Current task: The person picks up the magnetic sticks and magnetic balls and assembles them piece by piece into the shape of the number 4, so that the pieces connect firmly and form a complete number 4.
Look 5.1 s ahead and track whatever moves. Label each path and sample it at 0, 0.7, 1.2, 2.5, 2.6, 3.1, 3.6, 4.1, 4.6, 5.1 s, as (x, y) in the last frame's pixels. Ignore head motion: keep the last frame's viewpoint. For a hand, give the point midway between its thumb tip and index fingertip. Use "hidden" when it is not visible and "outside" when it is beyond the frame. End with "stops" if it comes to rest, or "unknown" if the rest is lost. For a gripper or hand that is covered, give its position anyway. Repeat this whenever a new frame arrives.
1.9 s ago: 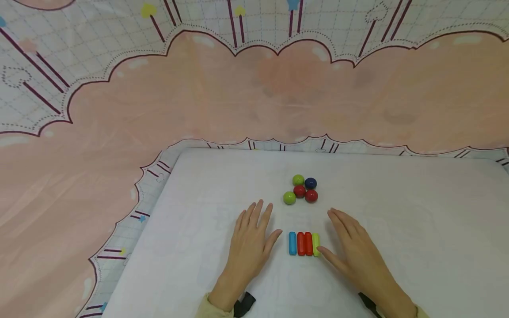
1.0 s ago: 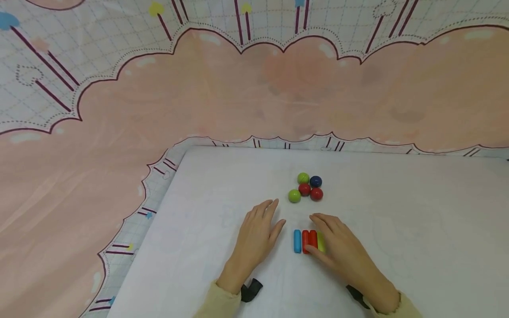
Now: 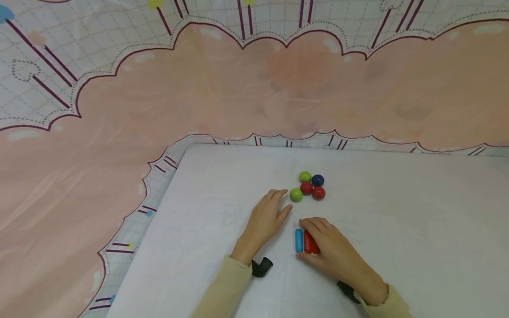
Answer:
green magnetic ball: (296, 194) (296, 194) (296, 193) (293, 197) (293, 197) (295, 200) (298, 205) (298, 206) (294, 204) (291, 204)
blue magnetic stick: (299, 240) (299, 240) (300, 239) (302, 232) (302, 230) (305, 226) (305, 226) (304, 224) (303, 221) (304, 218)
left hand: (284, 198) (288, 193) (290, 193) (288, 197) (288, 197) (290, 199) (292, 205) (293, 206) (289, 204) (288, 203)
right hand: (292, 239) (293, 240) (294, 241) (295, 234) (297, 232) (299, 229) (300, 227) (300, 228) (300, 226) (299, 224)

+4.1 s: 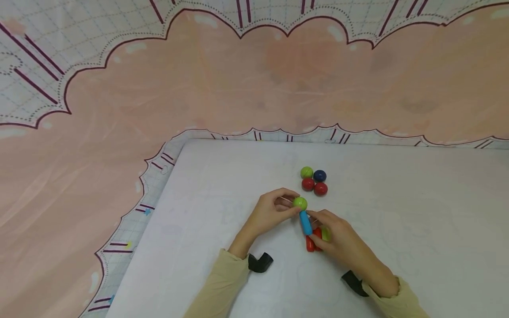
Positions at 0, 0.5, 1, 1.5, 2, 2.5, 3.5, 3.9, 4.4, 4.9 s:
green magnetic ball: (300, 204) (296, 202) (293, 202) (289, 203) (287, 204) (285, 203) stops
blue magnetic stick: (306, 223) (305, 220) (306, 217) (306, 211) (306, 208) (303, 205) stops
left hand: (294, 204) (290, 201) (290, 201) (285, 202) (284, 205) (282, 204) stops
right hand: (302, 226) (302, 224) (301, 222) (305, 217) (308, 211) (314, 199) (316, 192) stops

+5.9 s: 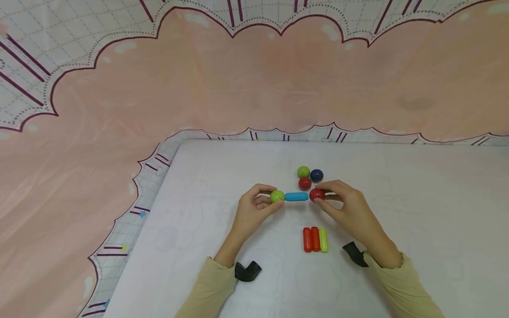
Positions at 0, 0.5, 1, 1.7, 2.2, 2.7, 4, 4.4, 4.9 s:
green magnetic ball: (278, 197) (278, 197) (277, 197) (277, 198) (277, 200) (275, 201) (269, 200) stops
blue magnetic stick: (297, 196) (297, 196) (297, 197) (296, 198) (296, 199) (294, 201) (292, 199) (282, 196) (284, 201)
red magnetic ball: (317, 195) (316, 196) (316, 196) (315, 197) (314, 197) (312, 200) (300, 209) (298, 201) (299, 204)
right hand: (310, 197) (309, 198) (309, 199) (309, 200) (307, 200) (307, 201) (303, 208) (293, 205) (293, 207)

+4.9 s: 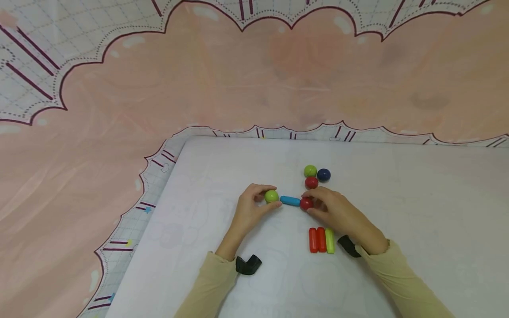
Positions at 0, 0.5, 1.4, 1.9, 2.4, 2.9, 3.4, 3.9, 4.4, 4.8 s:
green magnetic ball: (272, 197) (276, 200) (275, 204) (276, 205) (277, 206) (277, 205) (278, 209) (277, 210) (272, 212) (269, 215)
blue magnetic stick: (290, 201) (293, 204) (293, 206) (294, 207) (294, 208) (294, 207) (296, 211) (294, 211) (290, 214) (286, 216)
red magnetic ball: (306, 203) (310, 206) (310, 207) (311, 208) (312, 209) (312, 209) (314, 212) (313, 214) (307, 215) (304, 217)
yellow-green magnetic stick: (330, 240) (330, 240) (330, 240) (330, 240) (330, 240) (330, 239) (331, 222) (330, 210) (320, 204) (310, 200)
left hand: (273, 196) (276, 200) (277, 203) (278, 205) (278, 206) (278, 206) (282, 210) (281, 211) (275, 214) (272, 216)
right hand: (300, 206) (304, 209) (319, 228) (319, 235) (319, 237) (320, 241) (325, 225) (323, 213) (314, 207) (304, 203)

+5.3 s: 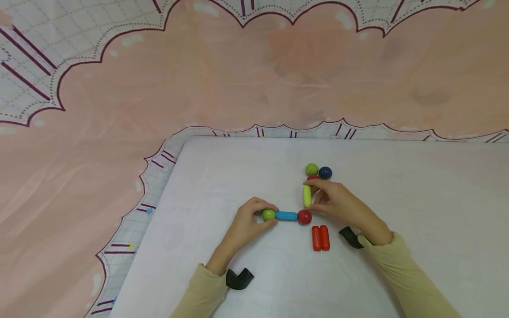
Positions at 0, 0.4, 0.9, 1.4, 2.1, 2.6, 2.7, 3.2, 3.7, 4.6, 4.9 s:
right hand: (301, 198) (298, 199) (298, 203) (299, 203) (297, 201) (298, 199) (299, 199) (298, 200) (312, 210) (316, 239) (318, 237)

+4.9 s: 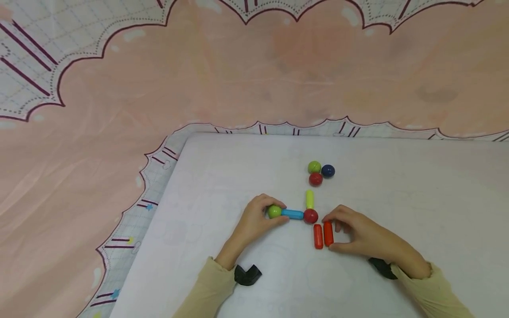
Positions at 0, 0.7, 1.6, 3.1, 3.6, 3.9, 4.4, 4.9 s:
red magnetic stick: (328, 233) (326, 225) (310, 213) (282, 199) (276, 194) (274, 192) (276, 195) (277, 196)
left hand: (281, 213) (280, 213) (290, 200) (277, 194) (271, 188) (269, 187) (272, 189) (271, 192)
right hand: (319, 236) (318, 227) (304, 217) stops

